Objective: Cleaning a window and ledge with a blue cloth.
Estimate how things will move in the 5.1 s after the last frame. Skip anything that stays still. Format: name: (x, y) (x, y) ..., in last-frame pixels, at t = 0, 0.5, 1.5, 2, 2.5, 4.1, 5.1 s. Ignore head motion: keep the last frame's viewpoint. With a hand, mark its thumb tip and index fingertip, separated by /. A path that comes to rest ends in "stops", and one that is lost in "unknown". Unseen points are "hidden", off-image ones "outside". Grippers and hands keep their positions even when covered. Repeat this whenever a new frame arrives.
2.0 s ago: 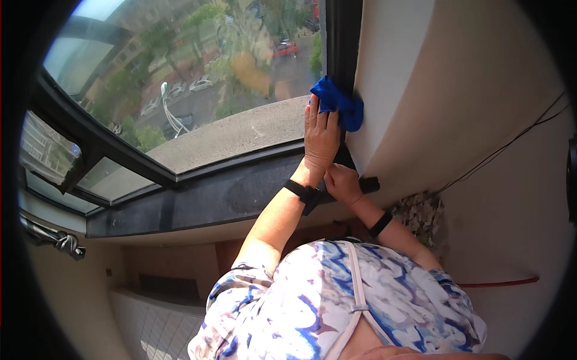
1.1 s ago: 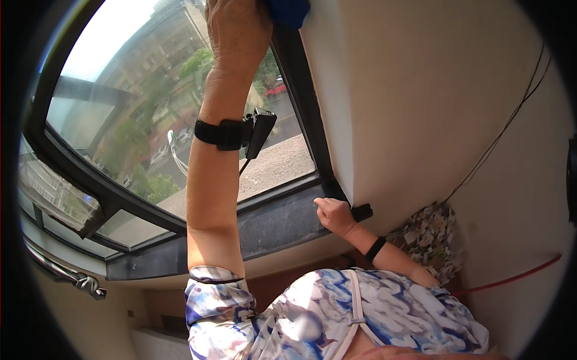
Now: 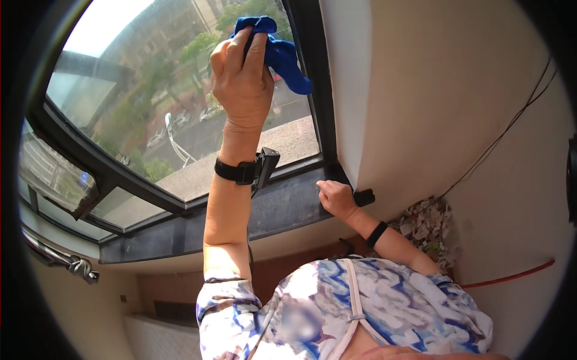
blue cloth: (272, 52) (307, 78) (308, 163) (295, 171) (260, 185) (283, 114) (202, 60)
left hand: (259, 57)/(271, 34) (325, 82)/(303, 58) (328, 164)/(323, 151) (307, 172)/(305, 159) (267, 183)/(262, 171) (300, 112)/(302, 92) (213, 52)/(176, 43)

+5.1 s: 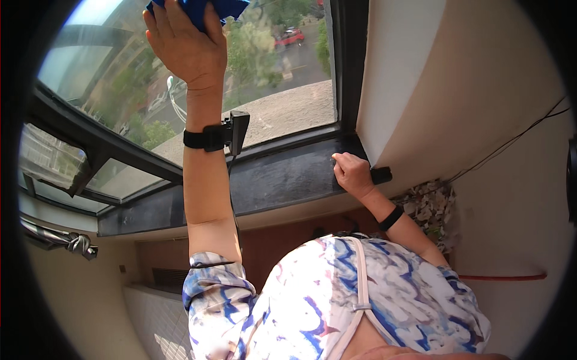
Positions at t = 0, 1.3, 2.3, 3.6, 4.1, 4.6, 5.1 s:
blue cloth: (203, 11) (206, 117) (293, 135) (305, 163) (289, 173) (288, 174) (303, 171)
left hand: (217, 2)/outside (217, 110)/(181, 127) (298, 138)/(268, 134) (311, 169)/(302, 150) (289, 171)/(278, 161) (286, 171)/(277, 164) (297, 172)/(289, 160)
right hand: (337, 163)/(334, 157) (339, 162)/(335, 158) (334, 159)/(330, 155) (330, 159)/(327, 155) (320, 165)/(317, 162) (311, 175)/(310, 164) (320, 171)/(321, 156)

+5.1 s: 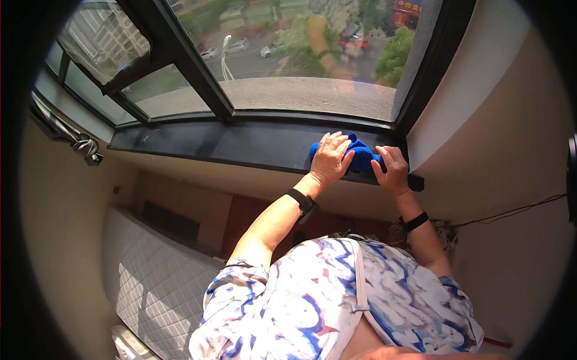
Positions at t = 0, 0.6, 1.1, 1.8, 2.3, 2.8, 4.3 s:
blue cloth: (357, 155) (366, 147) (351, 147) (339, 131) (318, 129) (323, 134) (393, 55)
left hand: (352, 153)/(347, 141) (335, 164)/(334, 144) (332, 166)/(332, 144) (333, 163)/(330, 142) (329, 158)/(320, 138) (310, 153)/(305, 136) (290, 144)/(281, 127)
right hand: (372, 162)/(378, 148) (368, 160)/(375, 143) (361, 156)/(355, 143) (345, 135)/(338, 121) (318, 132)/(308, 118) (326, 148)/(317, 133) (402, 39)/(407, 34)

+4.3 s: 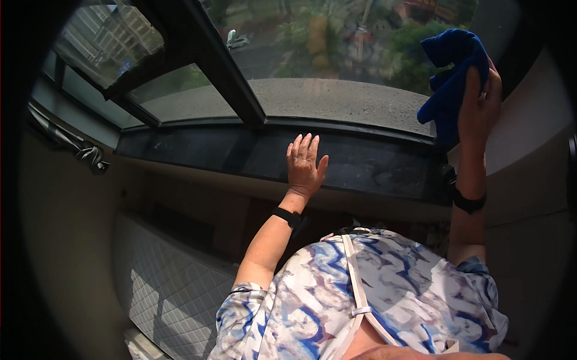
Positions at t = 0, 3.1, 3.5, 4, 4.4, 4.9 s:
blue cloth: (453, 79) (287, 17) (273, 37) (277, 76) (309, 70) (456, 65)
right hand: (465, 66)/(467, 59) outside (245, 21)/outside (280, 92)/(261, 81) (319, 86)/(303, 74) (449, 64)/(466, 52)

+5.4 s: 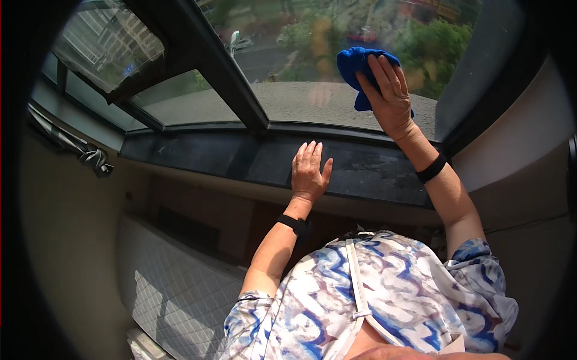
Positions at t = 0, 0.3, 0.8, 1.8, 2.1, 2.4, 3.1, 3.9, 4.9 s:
blue cloth: (366, 76) (313, 91) (276, 133) (357, 149) (382, 156) (348, 156) (372, 175) (336, 165) (334, 140)
left hand: (330, 161)/(319, 144) (328, 162)/(319, 147) (330, 163)/(322, 150) (330, 162)/(321, 147) (329, 162)/(322, 147) (329, 162)/(322, 146) (311, 157)/(302, 137) unknown
right hand: (369, 88)/(356, 73) (316, 105)/(300, 93) (283, 139)/(276, 138) (360, 149)/(348, 143) (385, 156)/(374, 148) (358, 162)/(343, 154) (376, 182)/(366, 164) (342, 171)/(327, 156) (345, 142)/(333, 129)

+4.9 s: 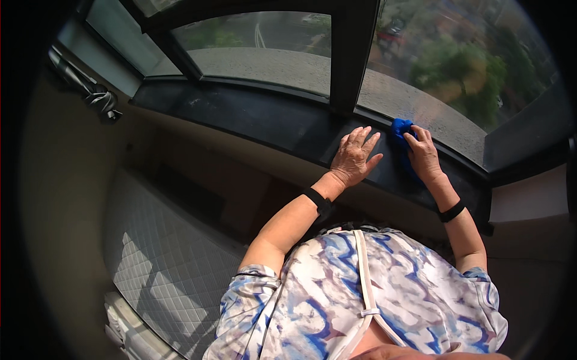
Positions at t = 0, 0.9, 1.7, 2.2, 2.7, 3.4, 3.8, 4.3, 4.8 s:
blue cloth: (405, 142) (370, 121) (365, 164) (375, 170) (407, 177) (383, 154) (363, 157) (345, 146) (356, 168)
left hand: (379, 155)/(375, 133) (369, 158)/(372, 130) (367, 149)/(361, 121) (369, 147)/(361, 122) (370, 150)/(364, 123) (369, 150)/(363, 120) (368, 148)/(360, 119) stops
right hand: (413, 147)/(407, 132) (376, 137)/(367, 123) (355, 165)/(345, 147) (379, 185)/(375, 165) (409, 182)/(410, 163) (380, 156)/(377, 136) (348, 148)/(340, 133) (344, 153)/(336, 138) (346, 161)/(336, 142)

